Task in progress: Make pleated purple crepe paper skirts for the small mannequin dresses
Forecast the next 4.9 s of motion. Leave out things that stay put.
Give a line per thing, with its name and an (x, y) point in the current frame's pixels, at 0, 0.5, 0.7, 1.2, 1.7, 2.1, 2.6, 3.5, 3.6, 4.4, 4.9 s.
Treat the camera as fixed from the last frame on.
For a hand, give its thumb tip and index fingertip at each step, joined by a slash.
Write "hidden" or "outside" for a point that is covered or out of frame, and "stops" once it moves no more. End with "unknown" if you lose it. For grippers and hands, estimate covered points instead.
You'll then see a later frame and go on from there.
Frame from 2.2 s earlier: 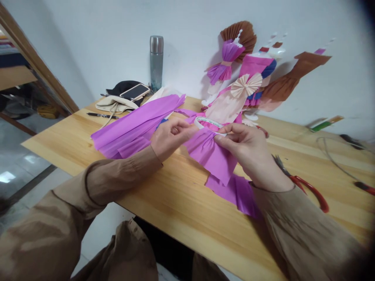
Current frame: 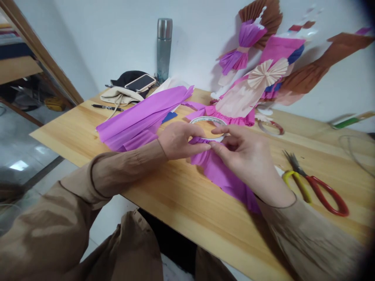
pleated purple crepe paper piece: (214, 162) (214, 163) (213, 165) (214, 167) (218, 165) (218, 157) (216, 162) (216, 161) (216, 162) (212, 155) (214, 156)
left hand: (212, 147)/(202, 148) (205, 142)/(198, 148) (204, 143)/(197, 149) (203, 143)/(194, 148) (201, 141)/(194, 147) (202, 138)/(193, 144) (200, 138)/(192, 145) (204, 143)/(195, 149) (203, 144)/(194, 150) (202, 138)/(190, 147) (202, 139)/(191, 147)
right hand: (210, 142)/(209, 136) (210, 148)/(208, 120) (208, 150)/(207, 121) (207, 150)/(203, 124) (216, 144)/(210, 122) (217, 140)/(232, 145) (216, 144)/(217, 147) (212, 143)/(220, 148) (213, 143)/(223, 150) (220, 145)/(218, 148) (219, 143)/(219, 147)

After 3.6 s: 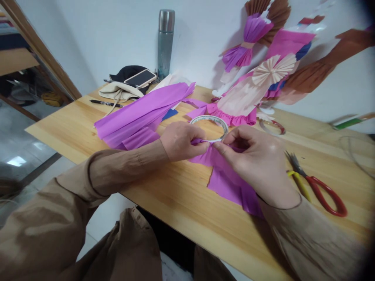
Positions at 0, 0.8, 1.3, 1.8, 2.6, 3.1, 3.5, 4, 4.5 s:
pleated purple crepe paper piece: (217, 161) (214, 154) (215, 154) (214, 153) (213, 149) (213, 153) stops
left hand: (205, 142)/(195, 148) (204, 137)/(191, 145) (204, 138)/(192, 145) (202, 136)/(191, 144) (202, 135)/(193, 144) (201, 137)/(192, 144) (202, 138)/(191, 144) (204, 139)/(191, 145) (205, 142)/(194, 149)
right hand: (215, 142)/(225, 149) (222, 144)/(220, 147) (221, 142)/(220, 146) (224, 141)/(225, 144) (226, 143)/(224, 144) (222, 142)/(220, 144) (219, 141)/(218, 144) (218, 139)/(221, 142) (217, 140)/(224, 136)

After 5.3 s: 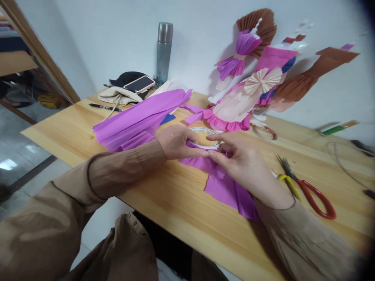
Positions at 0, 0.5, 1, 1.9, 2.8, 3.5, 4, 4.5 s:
white tape roll: (204, 138) (207, 137) (221, 124) (220, 126) (217, 128) (212, 131) (208, 136) (206, 138)
pleated purple crepe paper piece: (205, 163) (207, 162) (210, 147) (209, 149) (206, 151) (203, 152) (203, 156) (203, 161)
left hand: (210, 153)/(197, 152) (207, 151)/(199, 149) (202, 142)/(212, 118) (202, 139)/(196, 142) (195, 136)/(192, 140) (193, 133)/(204, 122) (193, 136)/(201, 135) (188, 142)/(190, 148)
right hand: (207, 150)/(204, 140) (209, 153)/(210, 147) (217, 145)/(222, 136) (215, 145)/(220, 137) (211, 147)/(219, 143) (207, 148)/(214, 149) (206, 151)/(215, 153) (205, 154)/(210, 152)

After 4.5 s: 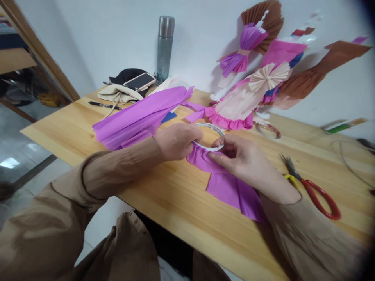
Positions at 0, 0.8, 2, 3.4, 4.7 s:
pleated purple crepe paper piece: (205, 160) (215, 156) (216, 159) (220, 162) (216, 158)
left hand: (189, 141)/(192, 147) (204, 143)/(192, 148) (205, 142)/(194, 150) (211, 147)/(198, 151) (206, 144)/(194, 150)
right hand: (208, 153)/(213, 151) (219, 149)/(220, 133) (220, 149)/(218, 151) (207, 147)/(221, 154) (222, 151)/(223, 158)

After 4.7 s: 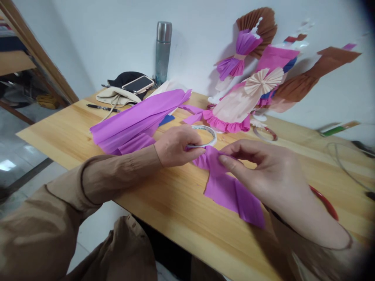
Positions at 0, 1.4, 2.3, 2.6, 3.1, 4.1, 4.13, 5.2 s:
pleated purple crepe paper piece: (213, 162) (219, 167) (217, 165) (217, 165) (221, 166) stops
left hand: (203, 147)/(192, 154) (207, 152)/(194, 157) (204, 148)/(193, 154) (205, 148)/(195, 154) (208, 152)/(197, 157) (207, 149)/(195, 154) (207, 149)/(195, 154) (209, 156)/(202, 160)
right hand: (218, 155)/(220, 161) (210, 150)/(221, 154) (216, 152)/(212, 155) (214, 150)/(214, 154) (213, 150)/(220, 153) (215, 153)/(215, 154) (215, 153)/(215, 154) (213, 150)/(221, 152)

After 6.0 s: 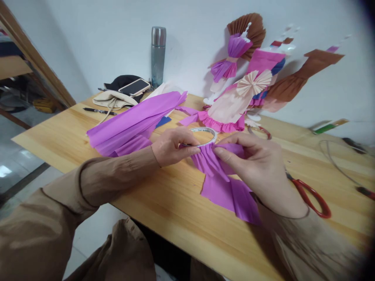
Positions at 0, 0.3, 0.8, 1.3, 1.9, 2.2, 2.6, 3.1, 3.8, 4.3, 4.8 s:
white tape roll: (201, 137) (201, 137) (202, 139) (204, 139) (210, 142) (210, 135) (211, 133) (202, 137) (211, 137) (208, 142) (204, 144)
pleated purple crepe paper piece: (215, 160) (214, 160) (214, 162) (215, 161) (210, 168) (205, 160) (214, 161) (212, 169) (196, 160) (199, 161) (199, 162)
left hand: (202, 150)/(197, 153) (203, 150)/(199, 154) (203, 153)/(200, 156) (203, 153)/(200, 154) (200, 153)/(202, 156) (192, 134)/(205, 128) (194, 132)/(192, 136) (196, 147)/(203, 144) (197, 153)/(189, 152) (187, 145)/(191, 133) (183, 145)/(200, 146)
right hand: (213, 148)/(217, 150) (214, 147)/(216, 149) (210, 148)/(221, 152) (216, 144)/(225, 154) (224, 146)/(216, 148) (226, 144)/(222, 147) (225, 142)/(223, 146) (219, 145)/(216, 148) (224, 143)/(228, 154) (220, 149)/(227, 160) (214, 151)/(220, 161)

